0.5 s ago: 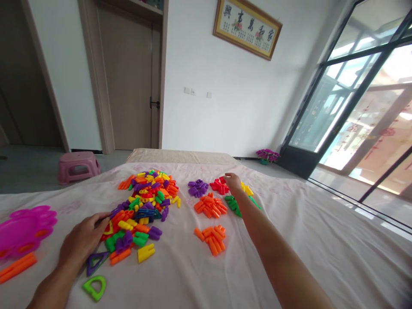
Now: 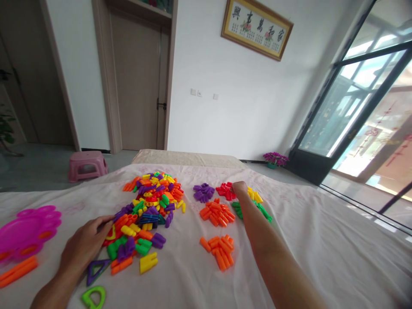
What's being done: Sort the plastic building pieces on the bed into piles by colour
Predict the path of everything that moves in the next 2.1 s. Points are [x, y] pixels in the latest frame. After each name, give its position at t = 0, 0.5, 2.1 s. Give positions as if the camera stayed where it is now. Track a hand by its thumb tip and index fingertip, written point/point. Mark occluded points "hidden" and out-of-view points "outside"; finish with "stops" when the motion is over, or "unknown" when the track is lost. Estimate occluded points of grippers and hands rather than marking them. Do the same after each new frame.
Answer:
purple tube block: [169, 219] [169, 219] [207, 186]
right hand: [228, 183]/[230, 185] [233, 185]/[231, 188] [210, 185]/[210, 185]

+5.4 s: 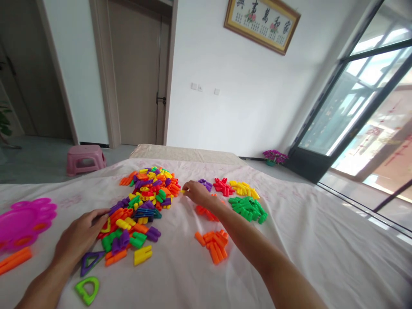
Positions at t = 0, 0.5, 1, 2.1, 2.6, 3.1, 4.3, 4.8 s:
yellow bent tube piece: [184, 191] [246, 184] hidden hidden hidden hidden hidden hidden
purple tube block: hidden hidden hidden [182, 187] [209, 182] hidden hidden hidden
green tube block: [160, 196] [160, 196] [160, 196] [160, 196] [160, 196] [160, 196] [255, 221] [256, 224]
right hand: [187, 193]/[185, 190] [247, 184]/[246, 183] [251, 185]/[249, 180] [184, 190]/[184, 187] [213, 180]/[212, 178] [201, 181]/[197, 179] [258, 220]/[258, 223] [255, 219]/[258, 218]

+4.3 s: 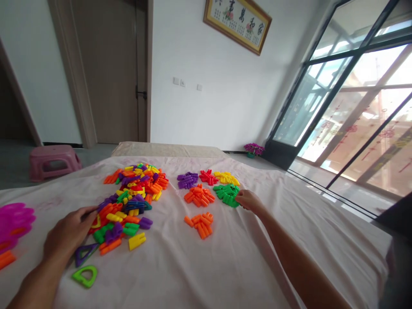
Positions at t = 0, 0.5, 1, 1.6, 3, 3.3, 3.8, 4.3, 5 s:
purple tube block: [145, 223] [145, 223] [145, 223] [145, 222] [196, 179] hidden hidden hidden hidden
blue square magnetic tiles: [138, 205] [138, 205] [138, 205] [138, 205] [138, 205] [138, 205] [136, 204] [135, 213] [137, 205]
right hand: [237, 200]/[238, 203] [234, 200]/[237, 199] [217, 191]/[218, 190] [145, 227]/[142, 222] [202, 178]/[200, 175] [192, 181]/[187, 178] [151, 206]/[145, 198] [151, 211]/[145, 205] [154, 203]/[151, 199]

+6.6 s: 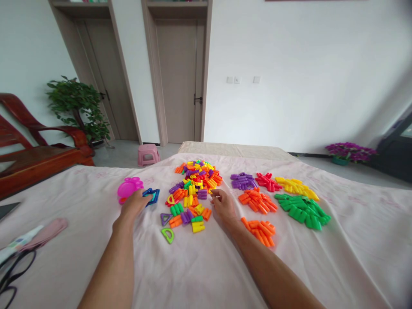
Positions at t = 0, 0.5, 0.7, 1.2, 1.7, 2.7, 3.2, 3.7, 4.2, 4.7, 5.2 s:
yellow D-shaped magnetic tile: [171, 200] [170, 200] [169, 201] [164, 221] [151, 222] [143, 217] stops
purple triangle magnetic tile: [165, 219] [165, 219] [165, 219] [163, 219] [153, 225] [142, 221] stops
purple tube block: [202, 195] [202, 195] [202, 195] [202, 195] [202, 195] [211, 199] [212, 199] [213, 197] [213, 197] [219, 186] [249, 179]
green tube block: [197, 220] [197, 220] [197, 220] [197, 220] [197, 220] [197, 220] [206, 215] stops
yellow double tube block: [198, 227] [198, 227] [198, 227] [198, 227] [198, 227] [198, 227] [206, 223] [204, 220] stops
orange tube block: [176, 221] [176, 221] [176, 221] [176, 221] [176, 221] [176, 221] [176, 221] [176, 221] [173, 206] hidden hidden
left hand: [152, 195]/[149, 194] [169, 198]/[166, 195] [169, 199]/[169, 199] [163, 218]/[169, 215] [148, 220]/[149, 219] [198, 214]/[197, 194] [201, 224]/[193, 194] [182, 199]/[181, 198] [161, 213]/[166, 215] [182, 190]/[182, 188] [182, 190]/[183, 190]
right hand: [214, 198]/[211, 192] [216, 198]/[212, 192] [216, 198]/[212, 192] [216, 198]/[212, 193] [216, 199]/[211, 194] [217, 198]/[213, 192] [218, 198]/[212, 193] [218, 200]/[212, 191] [214, 203]/[210, 195] [220, 186]/[220, 184] [251, 179]/[250, 180]

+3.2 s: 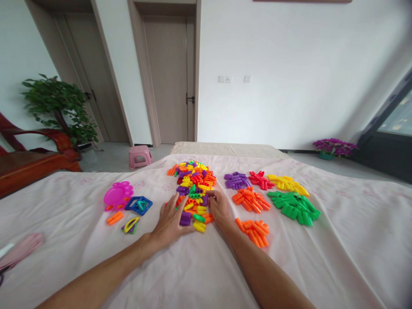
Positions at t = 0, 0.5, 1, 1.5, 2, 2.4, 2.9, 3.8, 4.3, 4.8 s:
purple tube block: [206, 200] [207, 198] [207, 198] [212, 187] [242, 178] [243, 181] hidden hidden hidden hidden
orange tube block: [208, 218] [208, 218] [208, 218] [208, 218] [208, 218] [208, 218] [208, 218] [208, 218] [207, 216] [255, 206]
orange tube block: [166, 229] [166, 229] [163, 212] hidden hidden hidden hidden hidden [165, 208] [165, 208]
left hand: [194, 227]/[186, 196] [174, 203]/[173, 202] [152, 219]/[157, 220] [175, 192]/[174, 190] [174, 193]/[176, 193] [174, 193]/[176, 193] [174, 193]/[176, 193] [170, 191]/[172, 190] [165, 192]/[167, 192] [166, 192]/[168, 192]
right hand: [211, 199]/[205, 194] [211, 202]/[205, 193] [208, 204]/[203, 196] [213, 187]/[213, 185] [245, 178]/[244, 178] [246, 180]/[246, 181] [240, 186]/[242, 192] [232, 190]/[230, 191] [210, 223]/[209, 214] [256, 213]/[251, 205]

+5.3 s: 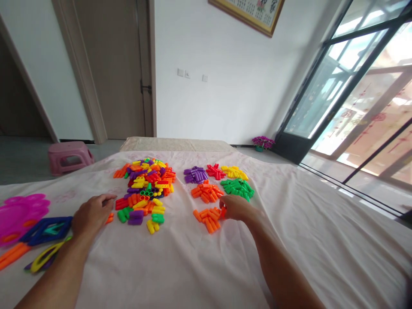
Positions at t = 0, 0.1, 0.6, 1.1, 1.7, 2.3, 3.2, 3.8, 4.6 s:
green tube block: [158, 219] [158, 219] [158, 219] [158, 218] [222, 180] [246, 185] hidden hidden hidden
yellow tube block: [158, 210] [158, 210] [158, 210] [158, 210] [158, 210] [158, 210] [158, 211] [223, 169] [234, 167]
right hand: [227, 217]/[221, 210] [227, 220]/[218, 211] [204, 206]/[197, 204] [157, 229]/[154, 216] [223, 183]/[221, 177] [246, 183]/[246, 181] [157, 218]/[159, 209] [223, 172]/[223, 169] [234, 163]/[232, 167]

